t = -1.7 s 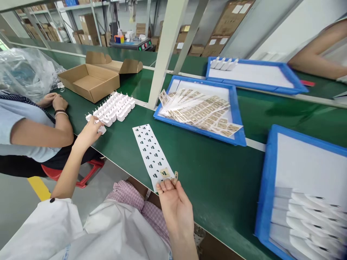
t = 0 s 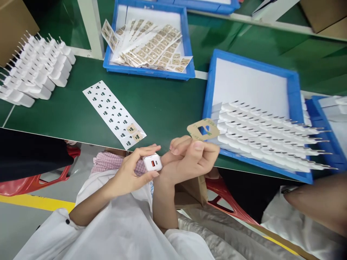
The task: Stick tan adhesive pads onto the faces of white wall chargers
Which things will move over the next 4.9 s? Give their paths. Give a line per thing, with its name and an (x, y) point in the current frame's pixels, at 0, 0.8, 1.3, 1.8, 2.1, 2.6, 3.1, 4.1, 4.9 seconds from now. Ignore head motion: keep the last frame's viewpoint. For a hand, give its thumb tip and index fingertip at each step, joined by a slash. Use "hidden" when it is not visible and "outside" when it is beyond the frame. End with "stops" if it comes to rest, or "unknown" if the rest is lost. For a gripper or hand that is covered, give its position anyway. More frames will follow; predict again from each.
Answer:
white wall charger: (152, 163) (137, 157) (138, 161) (139, 162) (139, 162) (140, 162) (139, 163) (140, 159) (138, 150)
tan adhesive pad: (203, 130) (148, 158) (143, 164) (142, 165) (142, 164) (142, 163) (143, 164) (140, 160) (140, 153)
left hand: (157, 173)/(154, 154) (145, 176)/(148, 150) (142, 181)/(149, 152) (143, 183)/(150, 154) (144, 181)/(151, 154) (145, 183)/(151, 155) (145, 183)/(152, 155) (139, 168)/(147, 152) (126, 168)/(145, 145)
right hand: (205, 135)/(193, 151) (154, 161)/(156, 175) (150, 168)/(153, 181) (148, 167)/(151, 180) (148, 167)/(152, 180) (148, 167)/(152, 180) (148, 168)/(152, 179) (144, 165)/(150, 178) (135, 148)/(148, 159)

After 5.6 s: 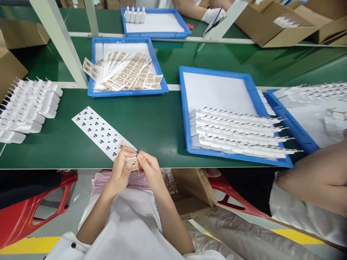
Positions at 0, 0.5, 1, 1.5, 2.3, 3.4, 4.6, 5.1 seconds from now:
white wall charger: (132, 163) (142, 171) (176, 164) (207, 91) (188, 95) (193, 104) stops
tan adhesive pad: (132, 164) hidden hidden hidden hidden (193, 108) stops
white wall charger: (13, 137) (13, 137) (13, 137) (13, 137) (13, 137) (13, 137) (34, 145) (140, 171)
tan adhesive pad: (121, 146) (121, 146) (121, 146) (121, 146) (121, 146) (121, 146) (134, 146) (167, 168)
left hand: (128, 164)/(135, 157) (149, 165)/(147, 168) (170, 158)/(177, 152) (102, 140)/(107, 138) (120, 148)/(115, 129) (121, 158)/(122, 139) (39, 143)/(21, 135) (143, 184)/(137, 158)
right hand: (137, 153)/(140, 168) (159, 169)/(147, 165) (198, 174)/(186, 150) (212, 82)/(218, 82) (169, 100)/(171, 97) (126, 148)/(128, 155) (135, 149)/(137, 155) (169, 168)/(166, 177)

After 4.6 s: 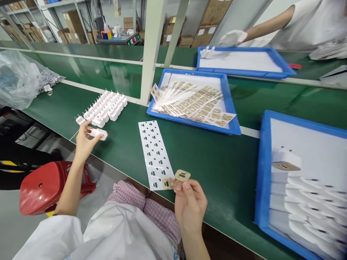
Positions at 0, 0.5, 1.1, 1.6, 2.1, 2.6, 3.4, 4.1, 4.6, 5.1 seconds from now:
white wall charger: (99, 134) (191, 209) (179, 203) (192, 218) (188, 207) (192, 210) (194, 211) (195, 208) (187, 201) (185, 195)
tan adhesive pad: (182, 176) (245, 232) (244, 222) (235, 197) (199, 217) (194, 217) (195, 216) (194, 213) (186, 202) (182, 195)
left hand: (102, 134)/(95, 124) (187, 225)/(188, 192) (192, 219)/(181, 193) (195, 235)/(193, 206) (190, 234)/(199, 202) (197, 238)/(205, 207) (200, 235)/(208, 207) (197, 226)/(206, 204) (191, 213)/(198, 195) (175, 200)/(191, 192)
right hand: (184, 179)/(182, 187) (248, 234)/(239, 243) (241, 222)/(230, 237) (240, 207)/(226, 222) (210, 223)/(209, 244) (204, 223)/(203, 241) (206, 221)/(206, 242) (204, 218)/(205, 237) (197, 204)/(202, 216) (190, 194)/(189, 210)

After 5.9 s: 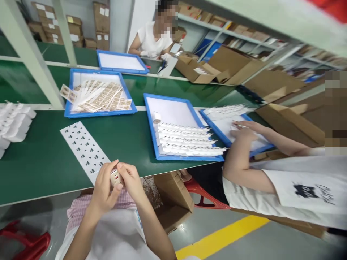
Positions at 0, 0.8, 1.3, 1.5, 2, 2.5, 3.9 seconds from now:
white wall charger: (157, 117) (157, 117) (158, 117) (161, 116) (162, 118) (163, 120) (169, 119)
white wall charger: (116, 177) (157, 145) (180, 109) (169, 117) (170, 119) (170, 119) (176, 120)
tan adhesive pad: (115, 177) (150, 150) hidden hidden hidden hidden hidden
left hand: (120, 180)/(118, 163) (136, 142)/(142, 138) (164, 113)/(160, 109) (163, 118)/(161, 114) (163, 118)/(163, 118) (166, 119)/(164, 118) (134, 169)/(137, 166)
right hand: (117, 163)/(121, 177) (161, 144)/(161, 135) (173, 108)/(174, 106) (167, 117)/(165, 115) (167, 117)/(168, 119) (170, 114)/(171, 116) (174, 152)/(168, 151)

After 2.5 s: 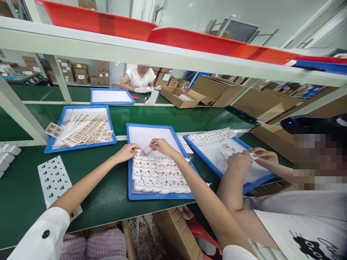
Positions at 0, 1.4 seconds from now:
white wall charger: (138, 152) (130, 158)
white wall charger: (147, 149) (136, 158)
left hand: (141, 151)/(141, 150) (91, 214)/(100, 208)
right hand: (147, 145)/(149, 146) (132, 195)/(131, 191)

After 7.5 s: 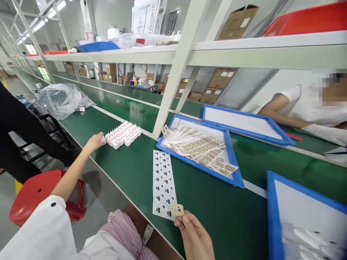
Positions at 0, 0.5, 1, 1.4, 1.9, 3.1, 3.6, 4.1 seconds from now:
white wall charger: (102, 141) (175, 224) (190, 255) (192, 253) outside (193, 255) stops
tan adhesive pad: (177, 210) (210, 227) outside outside outside outside (198, 259) (198, 258)
left hand: (108, 136)/(105, 134) (169, 236)/(167, 210) outside/(201, 250) outside/(205, 246) outside outside/(206, 257) stops
right hand: (185, 211)/(182, 222) (210, 229)/(202, 248) outside outside outside outside outside outside

